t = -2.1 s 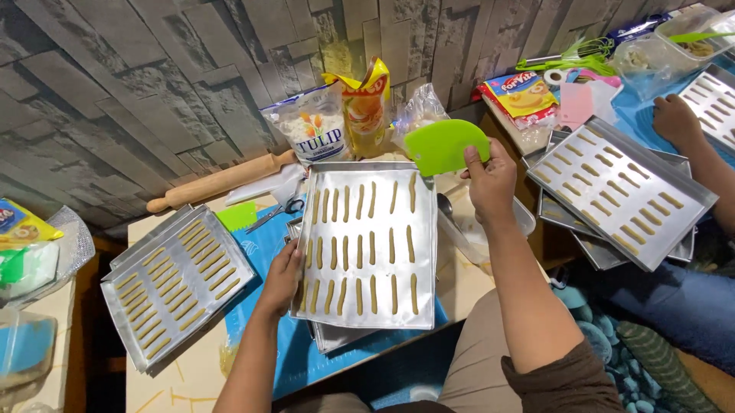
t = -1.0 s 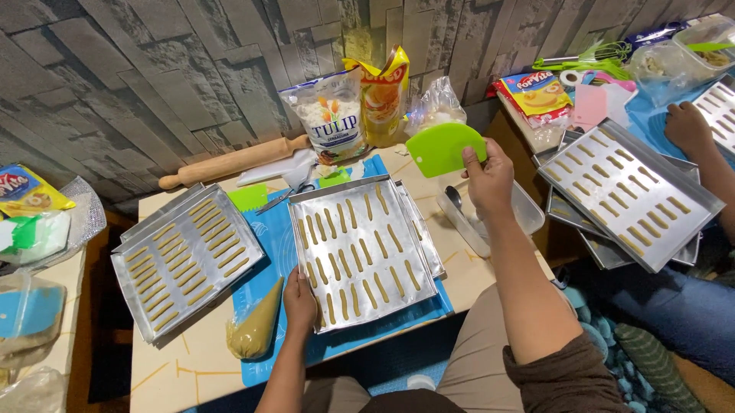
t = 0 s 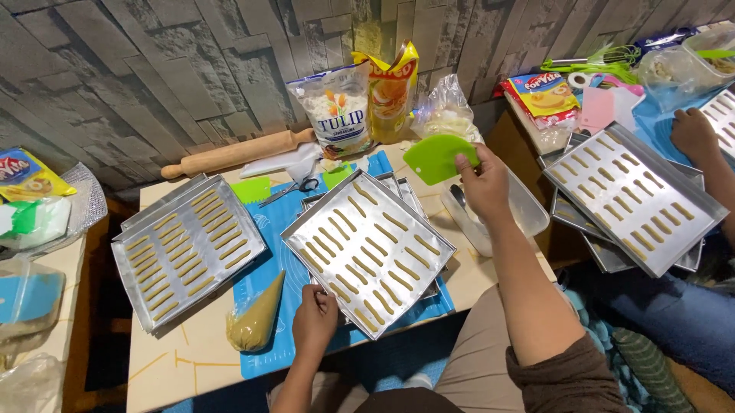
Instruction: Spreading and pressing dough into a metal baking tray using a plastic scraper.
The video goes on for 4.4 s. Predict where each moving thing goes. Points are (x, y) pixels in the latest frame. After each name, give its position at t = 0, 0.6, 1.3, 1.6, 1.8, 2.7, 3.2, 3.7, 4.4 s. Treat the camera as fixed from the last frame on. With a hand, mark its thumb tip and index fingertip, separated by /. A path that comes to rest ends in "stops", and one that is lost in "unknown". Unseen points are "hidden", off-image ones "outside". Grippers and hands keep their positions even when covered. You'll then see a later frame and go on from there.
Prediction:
rounded green plastic scraper: (439, 158) (351, 193) (331, 185) (329, 184) (330, 185) (331, 170) (344, 177) (346, 183) (382, 179)
left hand: (332, 294)/(324, 293) (300, 261)/(282, 245) (310, 258)/(289, 237) (310, 260)/(289, 237) (311, 260)/(290, 237) (310, 261)/(290, 238) (310, 260)/(290, 237) (311, 260)/(291, 237) (334, 217)/(332, 202)
right hand: (458, 154)/(458, 152) (373, 176)/(364, 173) (365, 172)/(357, 172) (358, 173)/(353, 173) (362, 173)/(354, 173) (367, 168)/(362, 161) (376, 172)/(379, 165) (372, 181)/(374, 178) (398, 177)/(398, 171)

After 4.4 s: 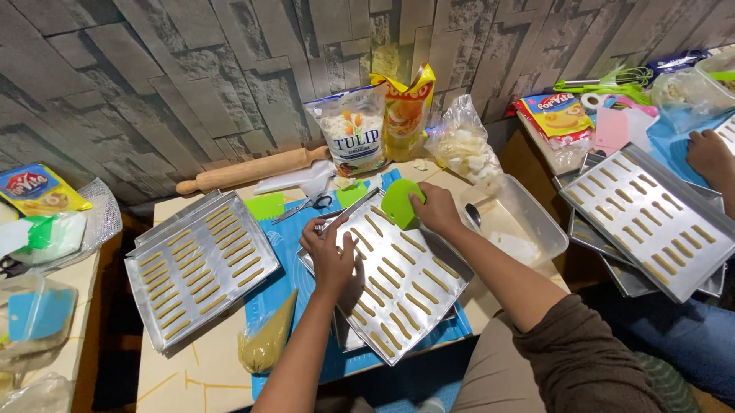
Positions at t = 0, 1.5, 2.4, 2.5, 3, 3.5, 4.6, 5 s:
rounded green plastic scraper: (402, 202) (498, 176) (484, 224) (485, 228) (501, 227) stops
piping bag of dough: (268, 341) (268, 341) (278, 326) (280, 327) (275, 328) (280, 334) (386, 302) (400, 269)
left hand: (348, 237)/(346, 221) (333, 268)/(336, 253) (300, 330)/(271, 302) (298, 332)/(271, 305) (284, 344)/(263, 316) (284, 344)/(275, 312) (401, 310)/(392, 279) (451, 308)/(396, 264)
right hand: (412, 196)/(412, 190) (513, 174)/(514, 171) (489, 214)/(492, 213) (483, 216)/(491, 208) (485, 201)/(489, 193) (453, 206)/(450, 201) (398, 260)/(389, 258) (382, 275)/(396, 257)

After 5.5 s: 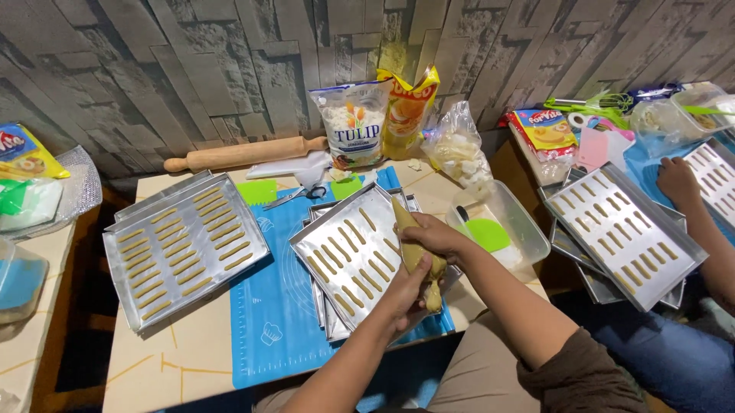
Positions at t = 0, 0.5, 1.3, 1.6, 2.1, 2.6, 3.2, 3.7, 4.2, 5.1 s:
piping bag of dough: (416, 254) (412, 233) (408, 229) (408, 229) (411, 232) (416, 236) (423, 242) (428, 242) (405, 235) (401, 233)
left hand: (430, 251)/(425, 259) (438, 237)/(437, 250) (427, 223)/(431, 239) (428, 227)/(433, 240) (432, 230)/(435, 245) (440, 235)/(443, 249) (446, 241)/(448, 255) (455, 241)/(455, 257) (429, 234)/(430, 253) (421, 232)/(425, 247)
right hand: (401, 234)/(396, 229) (386, 213)/(395, 221) (382, 210)/(391, 215) (385, 212)/(394, 217) (392, 212)/(398, 219) (395, 218)/(402, 224) (400, 223)/(407, 228) (408, 224)/(414, 229) (378, 212)/(385, 219) (376, 209)/(385, 215)

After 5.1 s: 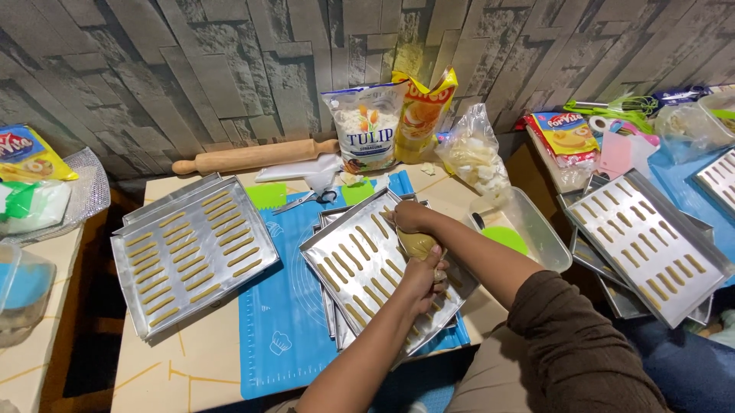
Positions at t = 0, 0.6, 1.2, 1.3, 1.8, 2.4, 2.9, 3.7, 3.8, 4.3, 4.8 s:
piping bag of dough: (418, 243) (422, 246) (429, 250) (429, 251) (433, 255) (432, 242) (434, 255) (433, 265) (430, 264) (413, 259) (407, 259)
left hand: (439, 241)/(442, 258) (445, 246)/(448, 263) (454, 252)/(457, 267) (455, 253)/(458, 268) (460, 257)/(462, 271) (453, 269)/(428, 260) (442, 286)/(433, 270) (429, 259)/(455, 275) (431, 258)/(451, 271) (417, 256)/(431, 264) (411, 255)/(423, 266)
right hand: (389, 215)/(398, 220) (394, 217)/(402, 222) (399, 223)/(409, 228) (400, 224)/(410, 229) (406, 229)/(413, 233) (412, 233)/(424, 204) (420, 231)/(424, 233) (400, 224)/(404, 235) (397, 225)/(406, 234) (384, 228)/(393, 230) (376, 229)/(387, 229)

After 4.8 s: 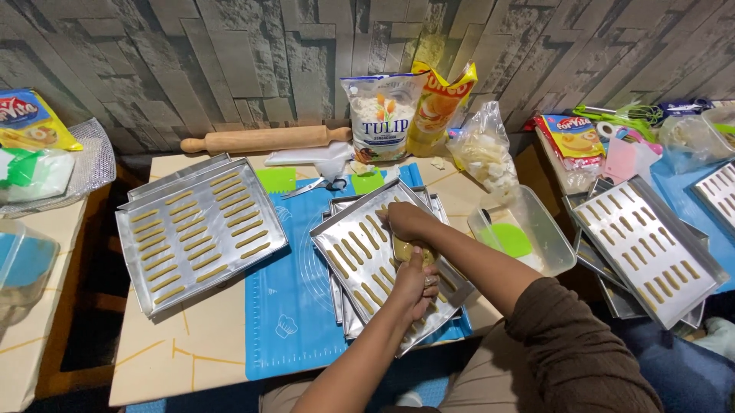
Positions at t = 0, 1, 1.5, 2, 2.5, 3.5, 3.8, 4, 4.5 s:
piping bag of dough: (411, 250) (416, 254) (421, 258) (424, 262) (428, 265) (265, 296) (267, 294) (282, 288) (386, 285)
left hand: (416, 246)/(427, 258) (423, 252)/(434, 262) (428, 256)/(439, 266) (433, 260)/(445, 271) (436, 262)/(449, 274) (262, 318)/(263, 307) (263, 314)/(265, 303) (281, 314)/(284, 305) (378, 323)/(371, 298)
right hand: (381, 219)/(391, 220) (385, 223)/(397, 226) (390, 226)/(400, 230) (395, 230)/(404, 234) (402, 237)/(407, 238) (505, 195)/(495, 192) (500, 198)/(491, 196) (448, 219)/(433, 221) (378, 278)/(383, 254)

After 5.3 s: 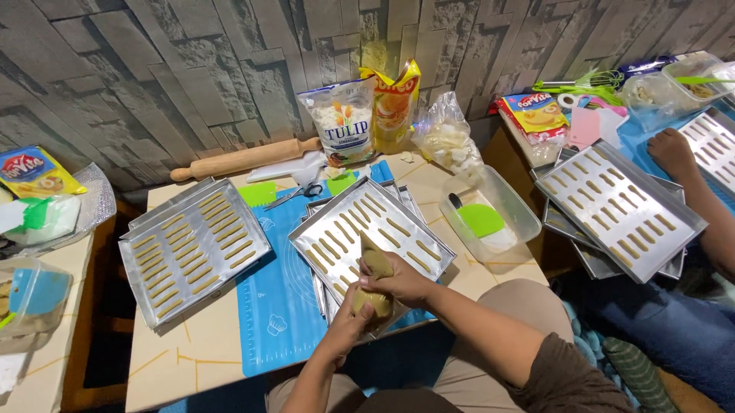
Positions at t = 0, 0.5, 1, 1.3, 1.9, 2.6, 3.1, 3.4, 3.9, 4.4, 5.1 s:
piping bag of dough: (373, 281) (385, 269) (436, 257) (451, 254) (442, 253) (437, 255) (437, 256) (438, 256) (441, 258) (445, 261) (448, 264)
left hand: (373, 300)/(372, 277) (401, 295)/(391, 283) (454, 292)/(445, 271) (451, 246)/(468, 269) (453, 255)/(469, 266) (452, 261)/(461, 269) (452, 263)/(461, 270) (456, 266)/(463, 273) (458, 268)/(465, 274) (462, 268)/(471, 275) (464, 267)/(477, 277)
right hand: (359, 282)/(367, 274) (367, 251)/(372, 255) (415, 209)/(410, 221) (412, 217)/(426, 228) (407, 222)/(420, 223) (405, 224)/(412, 217) (407, 224)/(412, 216) (409, 224)/(413, 217) (414, 225)/(416, 220) (420, 227)/(422, 226) (426, 228)/(424, 229)

